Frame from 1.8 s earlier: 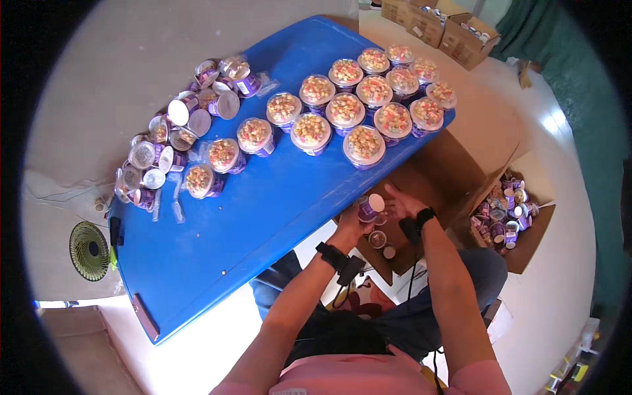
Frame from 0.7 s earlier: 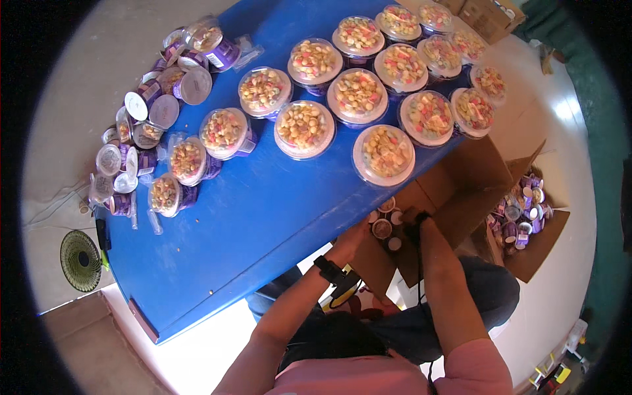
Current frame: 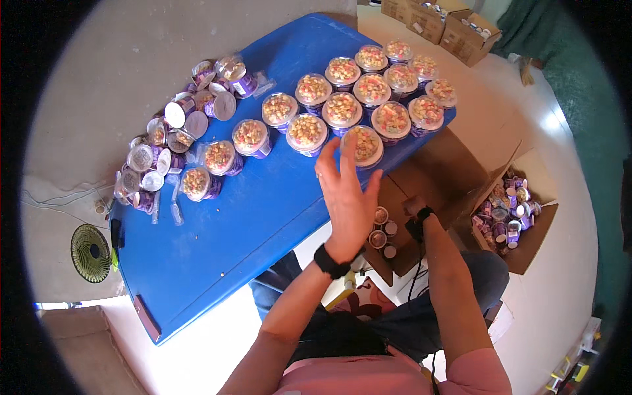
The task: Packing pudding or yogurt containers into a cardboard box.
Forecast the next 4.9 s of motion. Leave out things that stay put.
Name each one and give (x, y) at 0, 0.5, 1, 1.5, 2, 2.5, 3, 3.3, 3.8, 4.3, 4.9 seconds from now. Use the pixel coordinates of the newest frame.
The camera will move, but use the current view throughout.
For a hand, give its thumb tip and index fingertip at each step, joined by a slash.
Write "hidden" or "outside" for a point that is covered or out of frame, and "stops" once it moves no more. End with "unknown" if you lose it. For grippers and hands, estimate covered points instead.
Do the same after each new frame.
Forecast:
purple cup with clear cereal lid: (363, 147) (420, 211) (400, 203) (435, 230) (418, 244) (416, 239) stops
purple cup with clear cereal lid: (199, 184) (199, 184) (199, 184) (199, 184) (199, 184) (199, 184) (199, 184) (223, 181) (386, 223) (406, 192) (392, 192)
left hand: (374, 169)/(359, 135) (419, 227)/(419, 195) (397, 218)/(401, 194) (391, 228)/(390, 210) (386, 235)/(384, 221) (405, 243)/(406, 228) (234, 175)/(207, 152) (237, 181)/(215, 155) (372, 211)/(376, 209) (411, 210)/(402, 185) (396, 235)/(391, 219)
right hand: (403, 205)/(406, 209) (420, 180)/(419, 187) (407, 199)/(402, 197) (435, 222)/(435, 215) (427, 248)/(429, 242) (435, 210)/(438, 212) (418, 204)/(419, 205) (425, 208)/(427, 206) (391, 194)/(393, 199) (404, 188)/(402, 189) (415, 187)/(414, 186)

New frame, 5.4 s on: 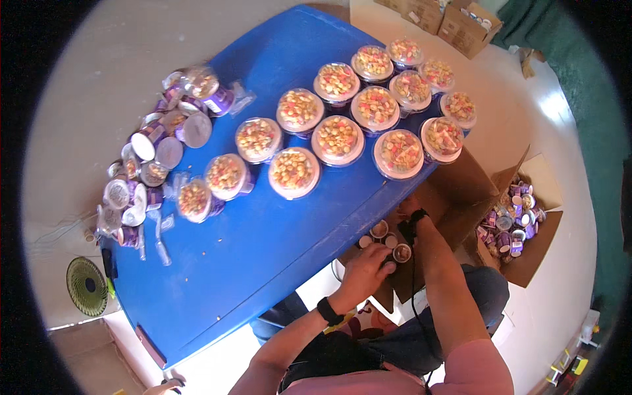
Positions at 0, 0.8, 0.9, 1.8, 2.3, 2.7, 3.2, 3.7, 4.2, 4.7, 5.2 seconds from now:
purple cup with clear cereal lid: (293, 173) (352, 248) (382, 259) (371, 221) (369, 226) (367, 231) stops
purple cup with clear cereal lid: (199, 200) (199, 200) (199, 200) (199, 200) (199, 200) (199, 200) (161, 223) (313, 281) (355, 237) (364, 224) (393, 226)
left hand: (392, 266)/(390, 249) (340, 249)/(329, 223) (360, 248)/(351, 226) (337, 242)/(341, 241) (334, 257)/(337, 255) (355, 280)/(351, 264) (177, 228)/(149, 205) (304, 284)/(280, 251) (353, 240)/(331, 221) (349, 252)/(337, 233) (346, 267)/(337, 251)
right hand: (397, 201)/(394, 200) (349, 211)/(348, 212) (360, 209)/(358, 211) (370, 220)/(376, 213) (359, 233)/(360, 228) (364, 220)/(361, 216) (342, 215)/(344, 214) (365, 213)/(367, 214) (347, 212)/(344, 220) (360, 220)/(365, 216) (379, 232)/(383, 227)

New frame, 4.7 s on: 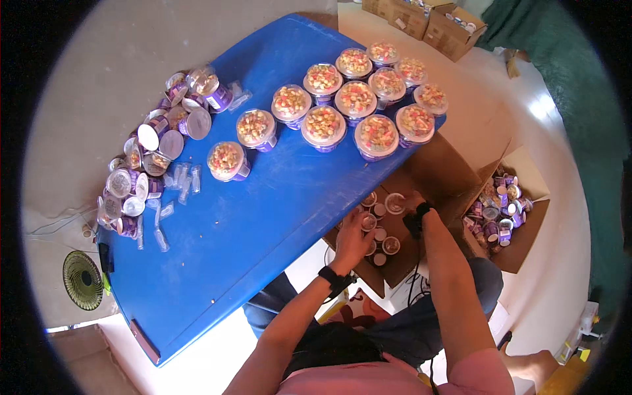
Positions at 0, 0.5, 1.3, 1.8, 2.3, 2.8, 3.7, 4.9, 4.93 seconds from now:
purple cup with clear cereal lid: (395, 203) (425, 210) (391, 221) stops
purple cup with clear cereal lid: (228, 161) (228, 161) (228, 161) (222, 164) (376, 230) (379, 205) hidden (406, 234) (406, 234)
purple cup with clear cereal lid: (257, 129) (257, 129) (257, 129) (257, 129) (257, 129) (257, 129) (257, 129) (202, 143) (223, 131)
left hand: (376, 231)/(366, 209) (370, 245)/(363, 228) (362, 250)/(357, 230) (235, 174)/(213, 144) (358, 225)/(368, 220) (359, 207)/(366, 211) (353, 242)/(357, 236) (275, 131)/(248, 97) (241, 138)/(213, 109)
right hand: (394, 202)/(400, 198) (413, 217)/(417, 213) (402, 210)/(398, 202) (393, 204)/(392, 194) (379, 188)/(375, 191) (383, 200)/(380, 197) (386, 228)/(389, 225) (399, 193)/(403, 190) (377, 190)/(382, 188)

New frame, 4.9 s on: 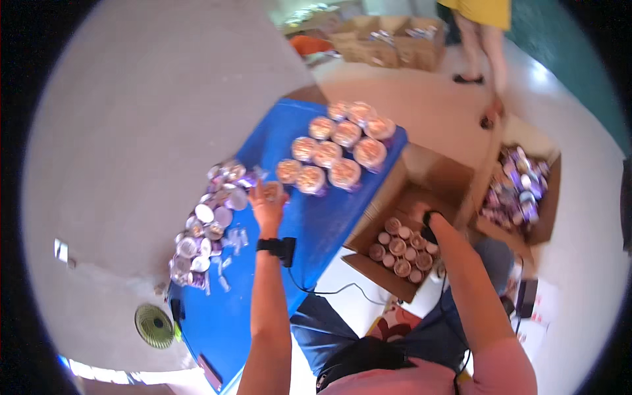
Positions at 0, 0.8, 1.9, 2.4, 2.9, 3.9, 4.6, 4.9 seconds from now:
purple cup with clear cereal lid: (272, 194) (393, 239) hidden (407, 212) stops
purple cup with clear cereal lid: (310, 180) (310, 180) (310, 180) (310, 180) (324, 169) (409, 213) (431, 230) (442, 223)
left hand: (285, 197)/(262, 179) (382, 228)/(394, 229) (391, 254)/(394, 254) (406, 250)/(407, 247) (341, 187)/(328, 163) (403, 238)/(396, 213) (397, 261)/(390, 245) (409, 258)/(402, 241)
right hand: (409, 220)/(414, 218) (401, 218)/(403, 219) (415, 212)/(417, 216) (428, 222)/(432, 225) (422, 214)/(425, 215) (417, 218)/(416, 217) (434, 229)/(438, 224) (445, 227)/(449, 220)

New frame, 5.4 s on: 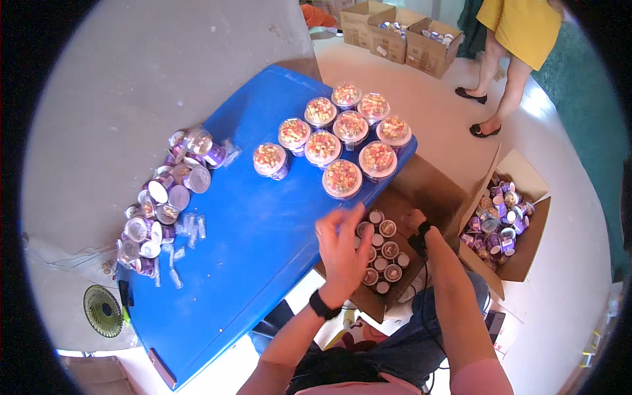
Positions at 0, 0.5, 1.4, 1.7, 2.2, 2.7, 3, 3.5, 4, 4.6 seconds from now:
purple cup with clear cereal lid: (342, 180) (393, 234) (408, 220) (396, 235) (399, 245) (397, 237) stops
purple cup with clear cereal lid: (377, 160) (377, 160) (377, 160) (377, 160) (377, 160) (377, 160) (378, 157) (376, 232) (392, 226) (421, 255)
left hand: (366, 232)/(357, 208) (384, 239)/(378, 212) (408, 280)/(410, 274) (408, 305)/(409, 292) (410, 310)/(410, 299) (399, 233)/(393, 209) (383, 178)/(379, 146) (378, 249)/(368, 214) (365, 255)/(356, 228) (371, 263)/(362, 244)
right hand: (400, 218)/(404, 219) (391, 202)/(394, 205) (401, 221)/(409, 214) (394, 238)/(402, 235) (401, 244)/(403, 241) (404, 208)/(408, 209) (404, 199)/(407, 204) (375, 217)/(379, 223) (395, 226)/(396, 221) (415, 239)/(413, 233)

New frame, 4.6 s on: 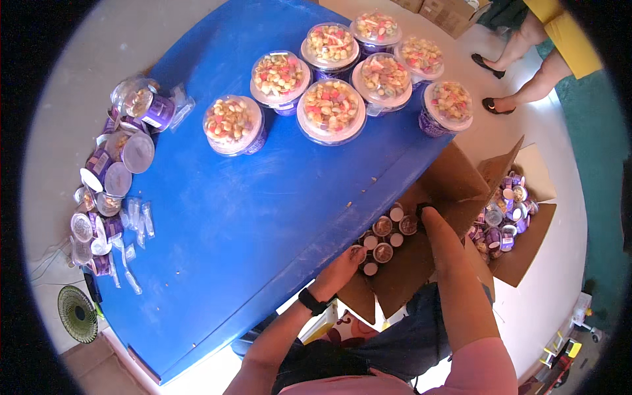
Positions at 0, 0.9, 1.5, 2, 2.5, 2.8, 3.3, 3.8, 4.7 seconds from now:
purple cup with clear cereal lid: (234, 125) (234, 125) (230, 126) (404, 285) (362, 229) (375, 217) (373, 171) (378, 172) (387, 173)
left hand: (366, 252)/(356, 226) (388, 264)/(390, 239) (245, 141)/(220, 95) (392, 279)/(386, 245) (343, 215)/(358, 219) (379, 224)/(361, 199) (344, 242)/(333, 221) (356, 261)/(349, 241) (378, 173)/(376, 124)
right hand: (404, 207)/(402, 201) (385, 202)/(388, 199) (392, 186)/(399, 182) (395, 183)/(399, 175) (375, 213)/(366, 204) (370, 205)/(368, 208) (369, 162)/(370, 161) (394, 167)/(391, 167) (405, 168)/(409, 172)

